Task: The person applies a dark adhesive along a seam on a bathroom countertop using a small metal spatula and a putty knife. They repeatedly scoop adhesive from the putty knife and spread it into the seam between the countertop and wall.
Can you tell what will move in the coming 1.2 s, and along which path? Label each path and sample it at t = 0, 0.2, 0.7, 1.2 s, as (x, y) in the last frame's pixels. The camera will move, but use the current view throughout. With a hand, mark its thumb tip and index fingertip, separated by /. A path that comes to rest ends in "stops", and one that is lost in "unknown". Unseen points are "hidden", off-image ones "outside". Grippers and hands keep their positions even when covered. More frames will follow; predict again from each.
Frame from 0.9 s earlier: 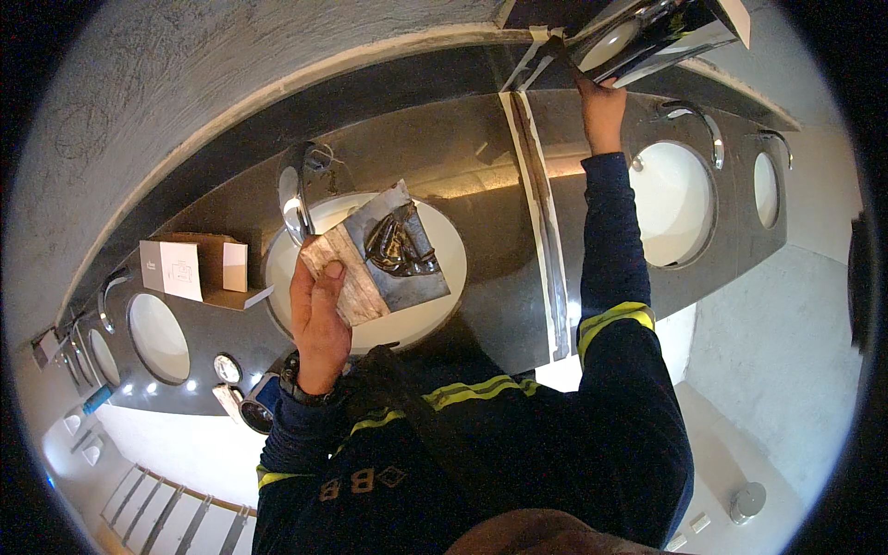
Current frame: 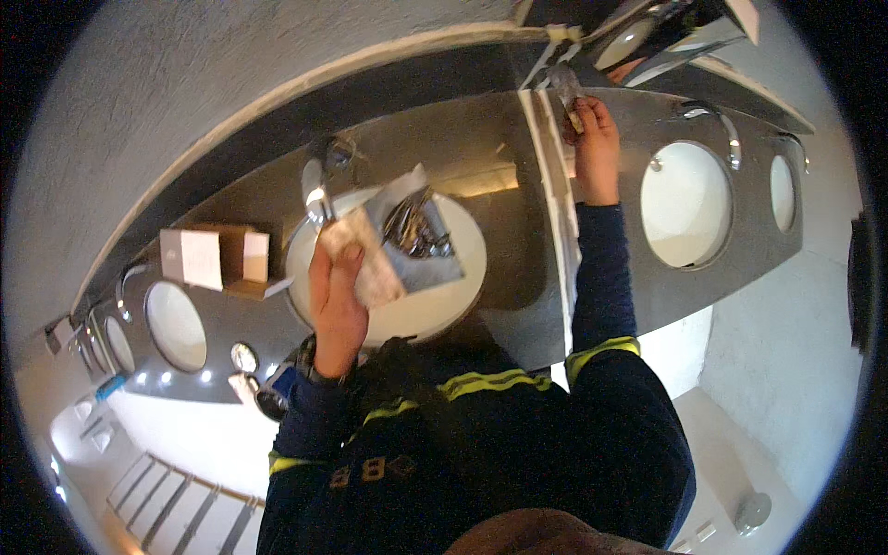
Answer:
wide putty knife with wooden handle: (393, 239) (386, 222) (399, 221) (384, 236)
small metal spatula: (569, 97) (524, 158) (499, 197) (588, 66)
left hand: (357, 254)/(342, 222) (362, 252)/(349, 214) (365, 240)/(361, 207) (344, 244)/(335, 217)
right hand: (580, 100)/(571, 100) (534, 158)/(537, 163) (514, 200)/(524, 194) (595, 82)/(598, 79)

